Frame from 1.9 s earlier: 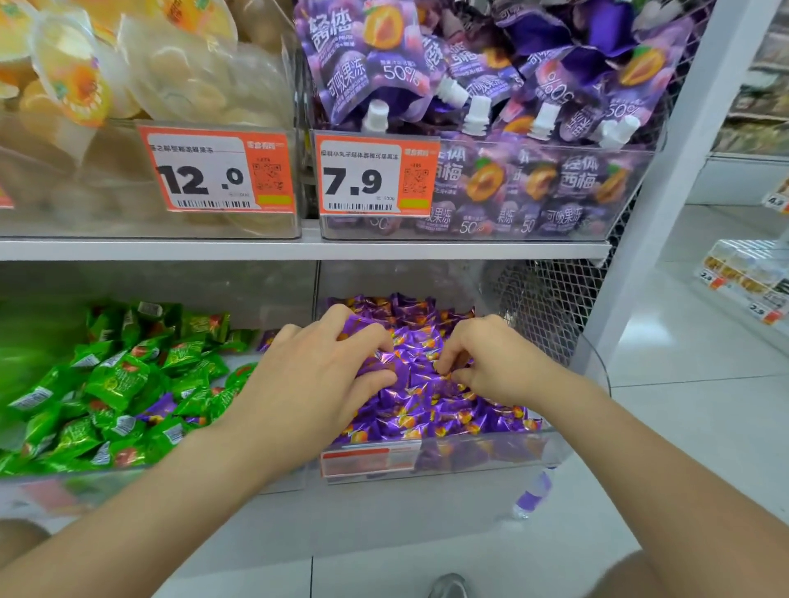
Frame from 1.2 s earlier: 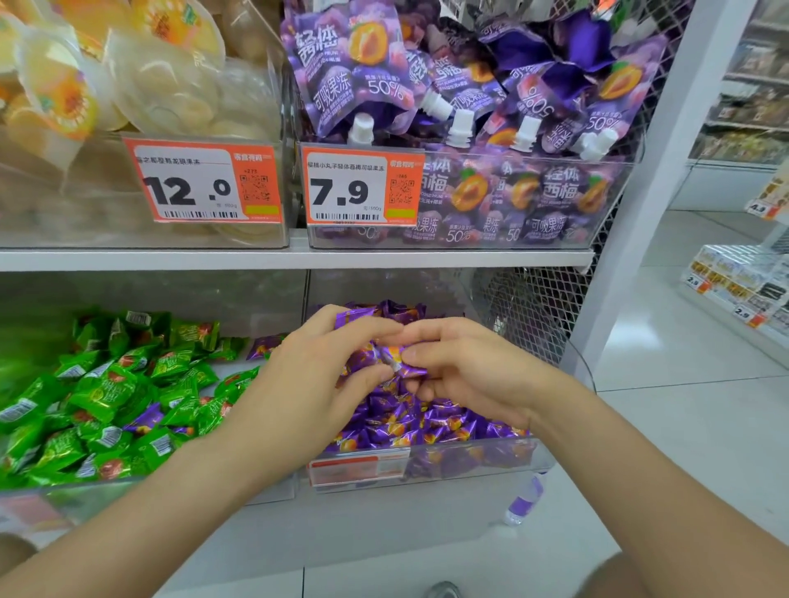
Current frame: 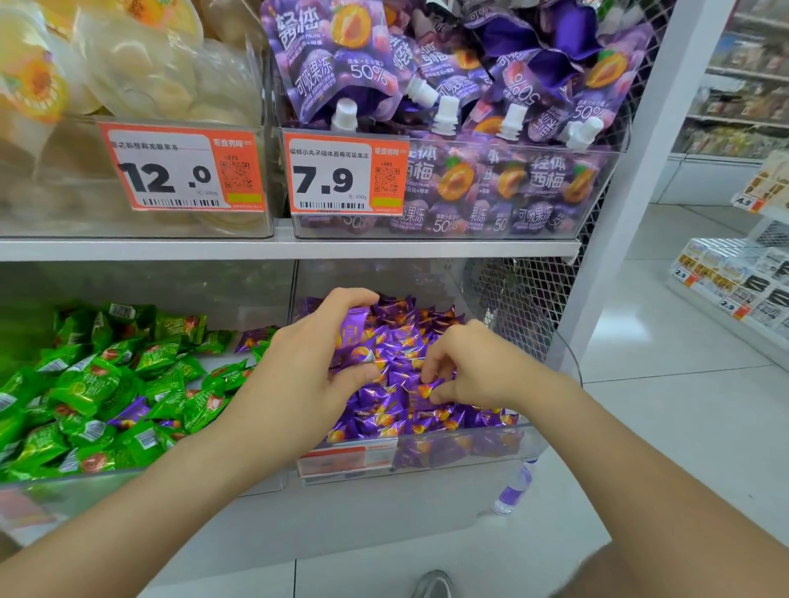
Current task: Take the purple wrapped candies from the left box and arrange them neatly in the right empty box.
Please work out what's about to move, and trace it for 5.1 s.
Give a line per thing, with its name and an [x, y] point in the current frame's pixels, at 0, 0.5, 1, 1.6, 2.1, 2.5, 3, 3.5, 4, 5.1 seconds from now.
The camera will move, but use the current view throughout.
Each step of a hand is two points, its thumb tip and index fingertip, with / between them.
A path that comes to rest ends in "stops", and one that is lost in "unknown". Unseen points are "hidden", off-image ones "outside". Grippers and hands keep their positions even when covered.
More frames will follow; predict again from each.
purple wrapped candy: [353, 328] [366, 331] [408, 351] [447, 395] hidden hidden hidden hidden hidden hidden
purple wrapped candy: hidden hidden [358, 352] [379, 347] [378, 372] [395, 374] [441, 404] hidden hidden hidden
purple wrapped candy: [131, 413] [131, 413] [131, 413] [131, 413] [131, 413] [131, 413] [131, 413] [131, 413] hidden [170, 401]
left hand: [381, 366]/[380, 296] [398, 372]/[383, 327] [401, 367]/[394, 351] [375, 365]/[407, 330] [384, 374]/[395, 359] [384, 357]/[403, 355] [379, 370]/[385, 379] [305, 353]/[306, 365] [103, 408]/[144, 389] [169, 412]/[172, 387]
right hand: [429, 398]/[428, 381] [395, 333]/[382, 365] [410, 362]/[400, 342] [452, 405]/[443, 389] [441, 417]/[441, 385] [416, 375]/[407, 363] [444, 416]/[438, 408] [414, 366]/[403, 371] [205, 392]/[225, 375] [217, 339]/[195, 313]

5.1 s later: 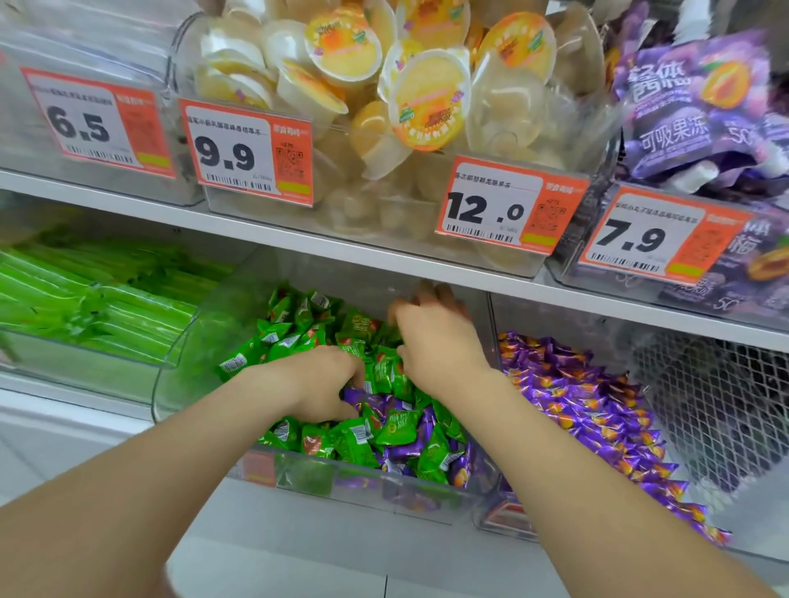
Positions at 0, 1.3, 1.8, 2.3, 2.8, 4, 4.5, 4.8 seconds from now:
purple wrapped candy: hidden [437, 349] [627, 392] [705, 494] [683, 497] hidden hidden hidden
purple wrapped candy: [361, 399] [399, 359] [555, 410] [616, 451] [624, 459] [621, 407] [628, 405] [644, 407]
left hand: [358, 409]/[358, 385] [412, 380]/[400, 355] [559, 410]/[556, 380] [625, 468]/[624, 429] [634, 478]/[639, 444] [626, 407]/[617, 394] [620, 396]/[617, 392] [644, 401]/[637, 396]
right hand: [410, 352]/[396, 322] [438, 326]/[417, 334] [618, 392]/[601, 384] [657, 521]/[653, 504] [654, 524]/[655, 510] [621, 363]/[602, 356] [632, 370]/[622, 374] [627, 423]/[608, 404]

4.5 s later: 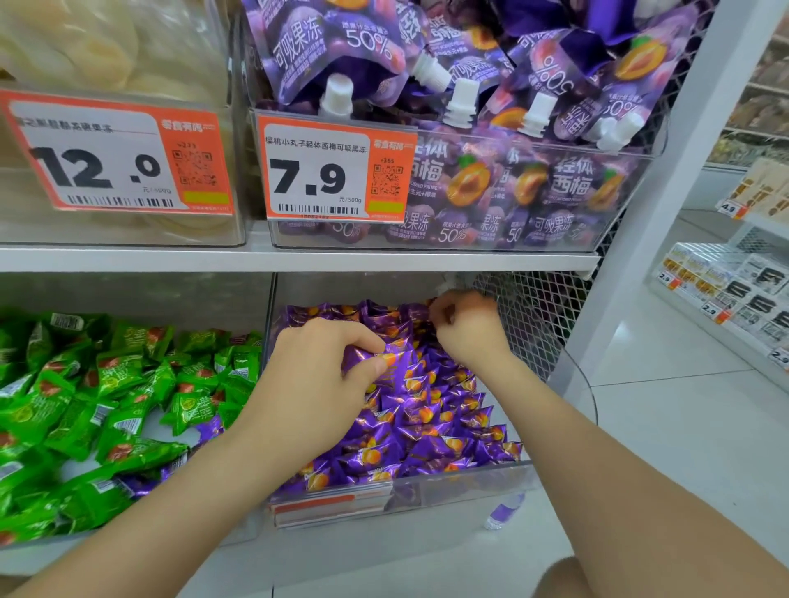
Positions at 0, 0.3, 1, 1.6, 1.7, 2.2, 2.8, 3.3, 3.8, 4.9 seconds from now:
purple wrapped candy: [376, 361] [388, 359] [435, 318] hidden hidden hidden hidden hidden hidden hidden
purple wrapped candy: hidden hidden hidden hidden hidden hidden hidden [177, 470] [175, 450] [364, 311]
left hand: [385, 351]/[385, 347] [399, 351]/[392, 348] [355, 363]/[356, 367] [201, 335]/[217, 347] [150, 365]/[179, 361] [161, 396]/[191, 371] [130, 478]/[147, 416] [135, 480]/[67, 451] [74, 442]/[73, 431] [251, 337]/[267, 306]
right hand: [441, 314]/[435, 320] [397, 376]/[385, 360] [440, 320]/[427, 312] [344, 340]/[311, 343] [294, 353]/[263, 360] [236, 364]/[208, 372] [154, 477]/[186, 429] [178, 494]/[186, 436] [188, 461]/[175, 424] [367, 316]/[365, 297]

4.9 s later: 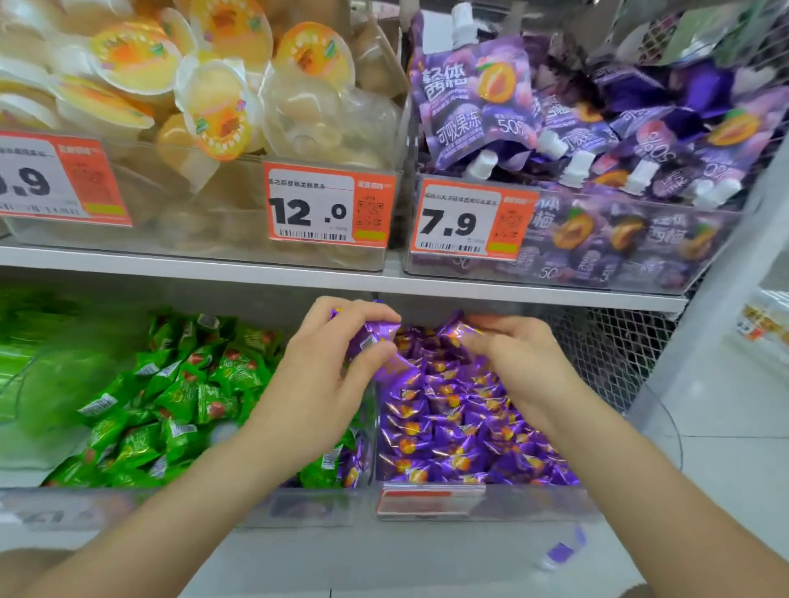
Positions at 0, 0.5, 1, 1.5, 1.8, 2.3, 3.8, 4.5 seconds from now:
purple wrapped candy: [459, 333] [511, 348] [504, 349] hidden hidden hidden hidden hidden
purple wrapped candy: [390, 364] [451, 372] [451, 372] [461, 392] [469, 387] [503, 361] hidden hidden
purple wrapped candy: [376, 332] [447, 345] [448, 347] [442, 337] [455, 338] [466, 359] [513, 359] [519, 382]
left hand: [387, 344]/[400, 321] [461, 361]/[469, 341] [459, 357]/[468, 336] [476, 366]/[460, 327] [481, 364]/[474, 325] [460, 366]/[483, 337] [468, 378]/[498, 352] [470, 388]/[488, 368]
right hand: [462, 337]/[460, 321] [514, 362]/[504, 342] [499, 364]/[488, 352] [467, 350]/[455, 377] [468, 368]/[453, 377] [504, 386]/[498, 356] [526, 366]/[524, 354] [502, 387]/[509, 379]

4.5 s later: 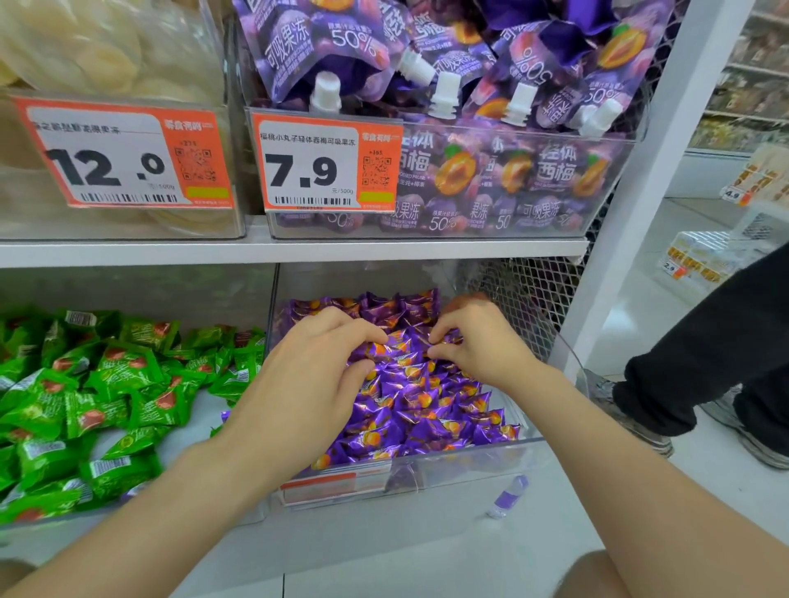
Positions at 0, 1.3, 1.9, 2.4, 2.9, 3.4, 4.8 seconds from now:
purple wrapped candy: [366, 351] [439, 348] hidden hidden hidden hidden hidden
purple wrapped candy: hidden hidden hidden hidden [209, 425] hidden [271, 335]
left hand: [370, 359]/[388, 335] [352, 377]/[351, 377] [209, 410]/[181, 427] [232, 449]/[236, 409] [147, 402]/[140, 372] [143, 515]/[170, 460] [235, 339]/[231, 343]
right hand: [425, 352]/[431, 343] [451, 349]/[441, 346] [324, 364]/[273, 381] [215, 363]/[184, 378] [247, 359]/[221, 373] [223, 453]/[219, 431] [275, 329]/[267, 294]

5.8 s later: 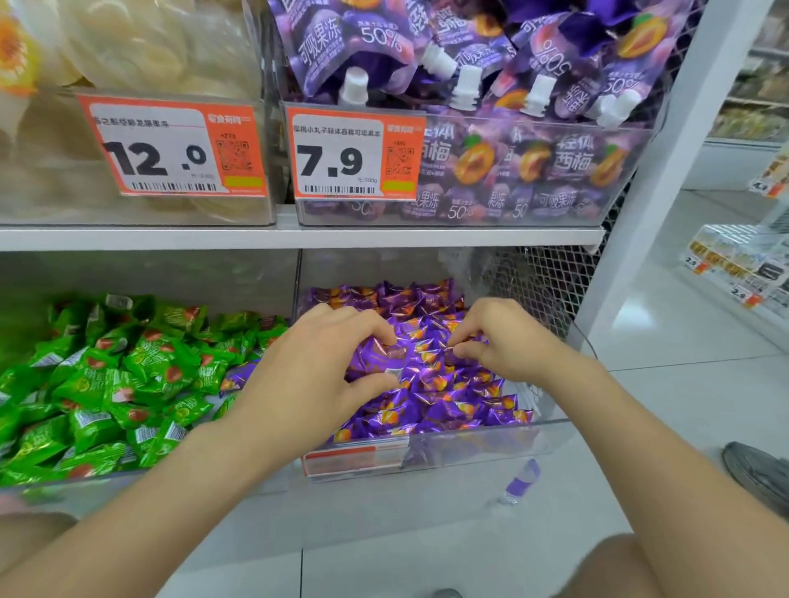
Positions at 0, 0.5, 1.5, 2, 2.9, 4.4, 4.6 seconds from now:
purple wrapped candy: [380, 356] [407, 355] [465, 361] hidden hidden hidden hidden
purple wrapped candy: [360, 361] [366, 351] [391, 351] [384, 355] [480, 368] hidden hidden
purple wrapped candy: [240, 376] [240, 376] [240, 376] [240, 376] [240, 376] [240, 376] [231, 427]
left hand: [405, 382]/[395, 346] [413, 388]/[406, 343] [387, 367]/[417, 339] [400, 381]/[414, 326] [412, 387]/[406, 394] [115, 467]/[178, 461] [147, 473]/[153, 480]
right hand: [454, 348]/[449, 346] [410, 329]/[403, 369] [462, 369]/[474, 361] [451, 313]/[461, 345] [474, 391]/[469, 363] [205, 483]/[201, 472] [201, 450]/[168, 430]

